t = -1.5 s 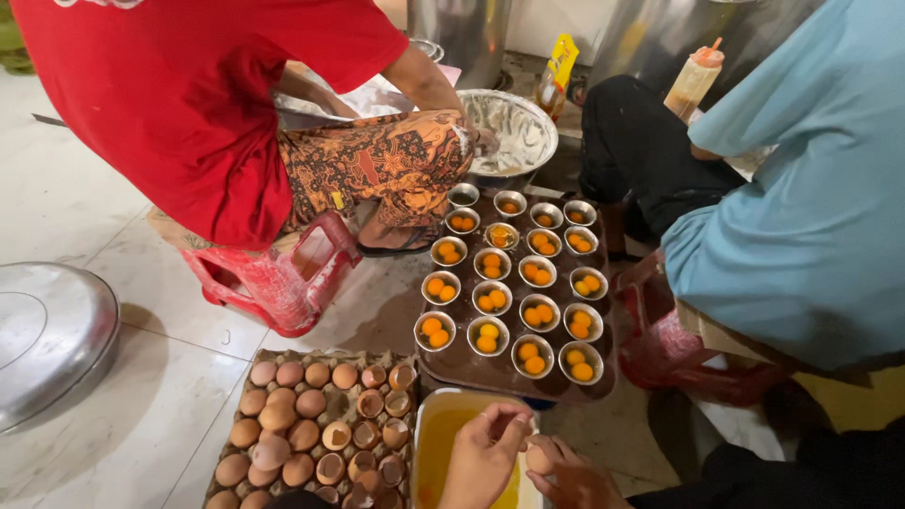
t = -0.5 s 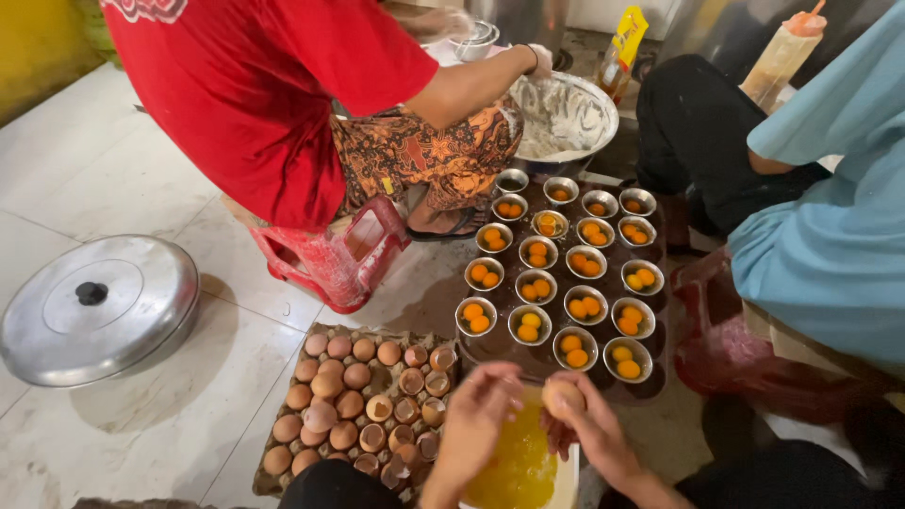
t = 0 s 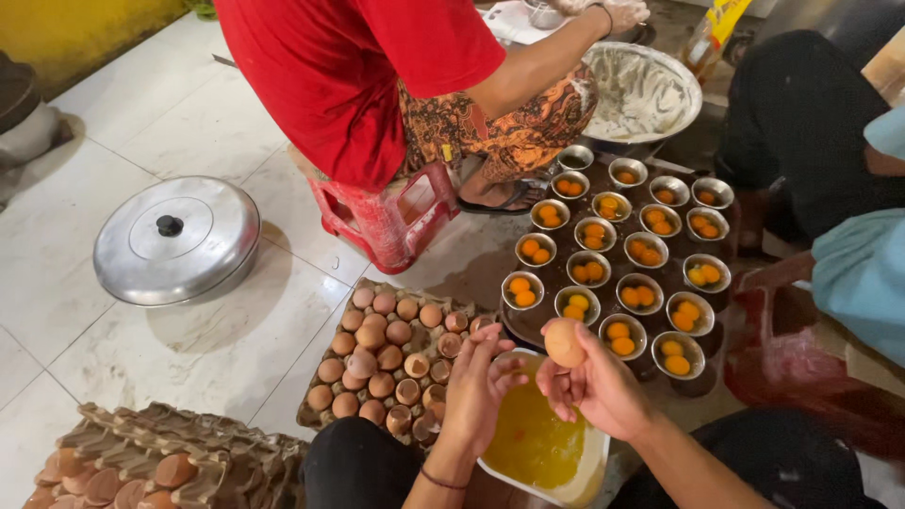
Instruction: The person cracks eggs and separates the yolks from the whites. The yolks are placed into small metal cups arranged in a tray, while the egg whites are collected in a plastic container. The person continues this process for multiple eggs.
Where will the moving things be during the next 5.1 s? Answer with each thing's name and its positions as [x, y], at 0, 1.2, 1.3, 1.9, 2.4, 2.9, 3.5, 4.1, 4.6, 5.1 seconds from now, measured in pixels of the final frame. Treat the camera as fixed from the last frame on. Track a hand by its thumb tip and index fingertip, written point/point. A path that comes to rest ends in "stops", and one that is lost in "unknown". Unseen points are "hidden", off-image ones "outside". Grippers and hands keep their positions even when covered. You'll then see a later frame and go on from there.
brown egg: [564, 341] [553, 352] [557, 355] [576, 356] [575, 359] [573, 360] [575, 353] [572, 356] [570, 360] [563, 355]
small eggshell piece: hidden hidden hidden hidden hidden hidden [615, 335] [619, 386] [591, 399] [585, 394]
left hand: [491, 336]/[499, 328] [546, 364]/[539, 341] [553, 368]/[546, 340] [581, 374]/[571, 342] [578, 374]/[576, 341] [573, 367]/[573, 343] [565, 368]/[564, 334] [567, 374]/[560, 339] [571, 381]/[562, 344] [562, 373]/[551, 339]
right hand: [579, 326]/[542, 342] [557, 366]/[556, 332] [565, 368]/[559, 335] [588, 369]/[584, 337] [590, 364]/[581, 341] [588, 362]/[577, 339] [625, 338]/[611, 318] [615, 406]/[601, 360] [591, 415]/[576, 364] [579, 408]/[577, 342]

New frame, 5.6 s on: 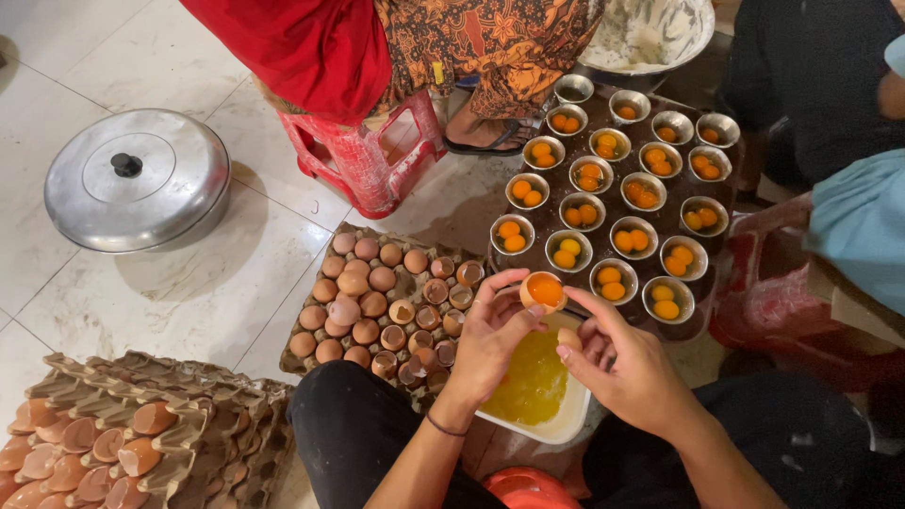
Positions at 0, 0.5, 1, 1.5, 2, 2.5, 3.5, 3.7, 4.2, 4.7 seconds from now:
brown egg: [542, 293] [544, 295] [543, 295] [548, 297] [573, 281] [633, 186] [685, 132] [663, 188] [524, 296] [399, 285]
small eggshell piece: [568, 338] [569, 335] [567, 336] [593, 314] [628, 253] [705, 164] [719, 155] [675, 175] [525, 291] hidden
left hand: [541, 309]/[530, 276] [542, 313]/[532, 279] [539, 311]/[532, 279] [543, 311]/[536, 282] [568, 294]/[559, 270] [635, 189]/[620, 179] [683, 113]/[673, 122] [663, 170]/[659, 178] [516, 297]/[510, 291] [396, 317]/[378, 323]
right hand: [562, 355]/[562, 294] [564, 349]/[564, 284] [563, 350]/[565, 281] [593, 335]/[600, 293] [636, 265]/[634, 244] [720, 170]/[726, 156] [723, 172]/[745, 157] [685, 186]/[692, 178] [533, 311]/[538, 287] [408, 289]/[419, 276]

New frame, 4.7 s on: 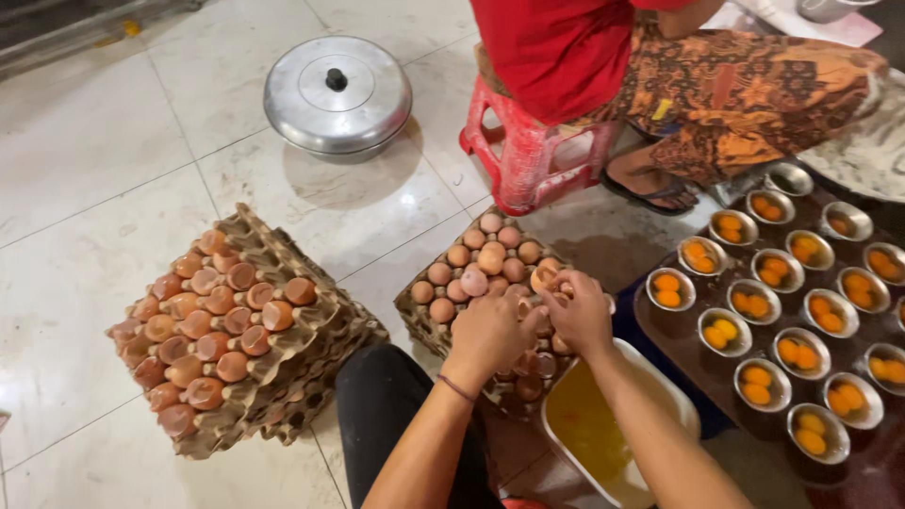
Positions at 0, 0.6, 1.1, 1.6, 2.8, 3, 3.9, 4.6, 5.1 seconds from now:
brown egg: [549, 267] [547, 266] [561, 288] [682, 445] [719, 439] [740, 423] [720, 392] stops
left hand: [548, 310]/[521, 307] [552, 317]/[526, 298] [568, 327]/[542, 312] [658, 438]/[628, 419] [704, 437]/[687, 421] [733, 431]/[724, 446] [716, 402]/[705, 376] [712, 410]/[705, 370] [696, 402]/[697, 372]
right hand: [540, 291]/[555, 284] [546, 271]/[548, 253] [562, 299]/[556, 269] [667, 443]/[674, 427] [722, 445]/[697, 434] [764, 426]/[707, 405] [722, 413]/[728, 379] [723, 406]/[726, 392] [727, 403]/[731, 383]

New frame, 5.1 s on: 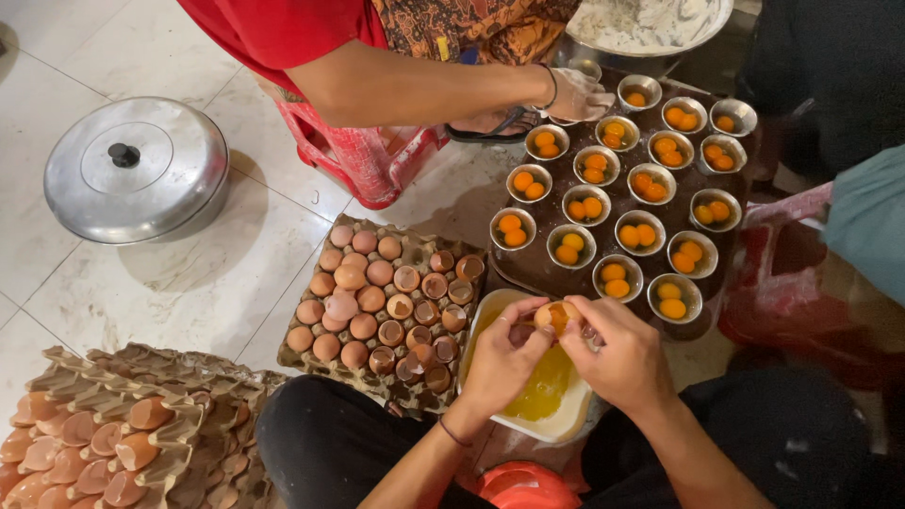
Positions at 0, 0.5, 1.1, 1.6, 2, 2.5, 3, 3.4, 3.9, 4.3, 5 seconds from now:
brown egg: [554, 318] [550, 312] [550, 310] [539, 292] [542, 296] [535, 293] [543, 298] [545, 299] [556, 284] [568, 177] [560, 98]
small eggshell piece: hidden [617, 301] [577, 341] [572, 341] [571, 337] [574, 332] [586, 317] [585, 317] [594, 283] [635, 158] [628, 153]
left hand: [550, 330]/[546, 299] [537, 320]/[542, 289] [537, 318]/[542, 287] [532, 311]/[529, 279] [542, 319]/[529, 283] [534, 312]/[520, 282] [537, 315]/[524, 281] [542, 318]/[528, 282] [545, 295]/[541, 275] [563, 185]/[553, 178] [569, 100]/[558, 86]
right hand: [569, 320]/[564, 301] [630, 304]/[612, 284] [573, 360]/[567, 292] [570, 360]/[561, 292] [569, 353]/[562, 291] [572, 351]/[563, 292] [589, 332]/[584, 295] [586, 331]/[583, 289] [607, 300]/[599, 260] [653, 167]/[638, 154] [640, 160]/[634, 146]

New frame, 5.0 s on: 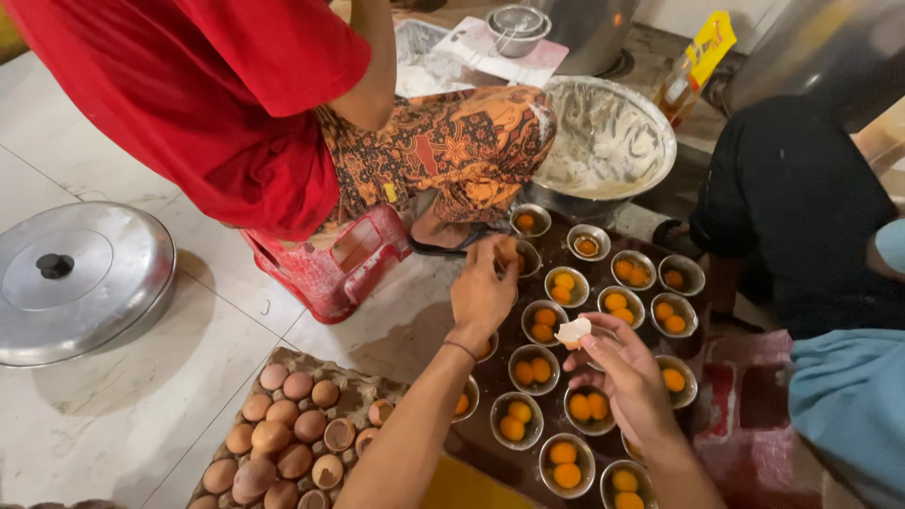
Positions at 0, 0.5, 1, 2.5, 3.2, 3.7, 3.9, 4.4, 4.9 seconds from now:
brown egg: [506, 259] [525, 359] outside hidden hidden hidden hidden hidden hidden
brown egg: [271, 437] [271, 437] [271, 437] [267, 440] [362, 502] outside outside outside outside
small eggshell piece: [573, 332] [549, 356] outside hidden hidden hidden hidden hidden hidden
left hand: [516, 262]/[505, 246] [516, 357]/[523, 345] outside/[422, 480] outside outside outside outside outside outside
right hand: [585, 344]/[580, 323] [560, 382]/[562, 342] outside/[431, 496] [253, 465]/[249, 432] outside/[344, 503] outside outside outside outside

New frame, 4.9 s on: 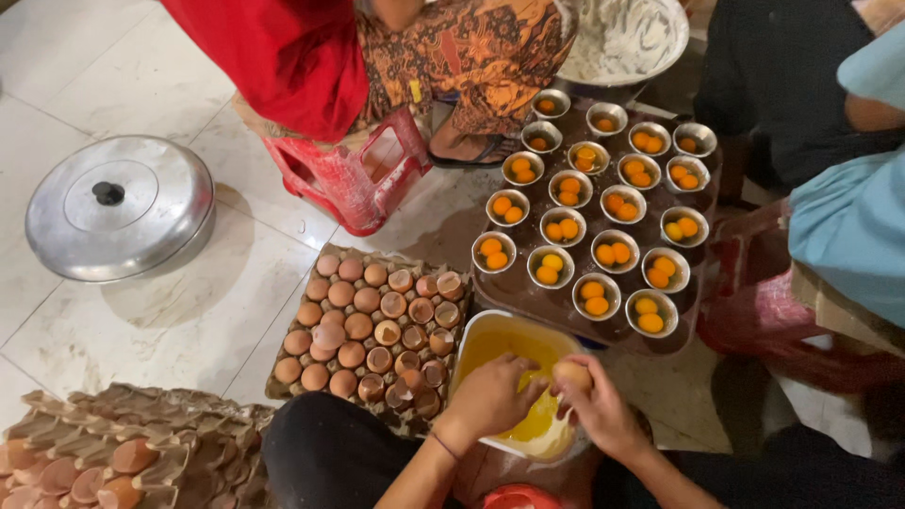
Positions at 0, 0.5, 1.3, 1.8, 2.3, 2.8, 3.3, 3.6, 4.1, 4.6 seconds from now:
brown egg: [571, 376] [547, 346] [527, 354] [517, 348] [506, 344] [503, 342] [504, 345] [502, 340] [506, 330] [546, 271]
small eggshell piece: hidden hidden hidden hidden [562, 346] [545, 364] [542, 365] [541, 366] [547, 364] [596, 246]
left hand: [547, 379]/[535, 369] [539, 356]/[543, 332] [532, 369]/[528, 333] [528, 360]/[521, 323] [512, 352]/[503, 315] [505, 342]/[506, 319] [510, 345]/[509, 323] [505, 341]/[504, 319] [506, 339]/[496, 314] [540, 282]/[529, 262]
right hand: [564, 383]/[565, 366] [561, 345]/[537, 324] [544, 363]/[536, 331] [539, 354]/[531, 335] [563, 364]/[551, 322] [548, 376]/[527, 340] [544, 378]/[525, 326] [548, 380]/[523, 333] [553, 382]/[530, 341] [598, 256]/[593, 244]

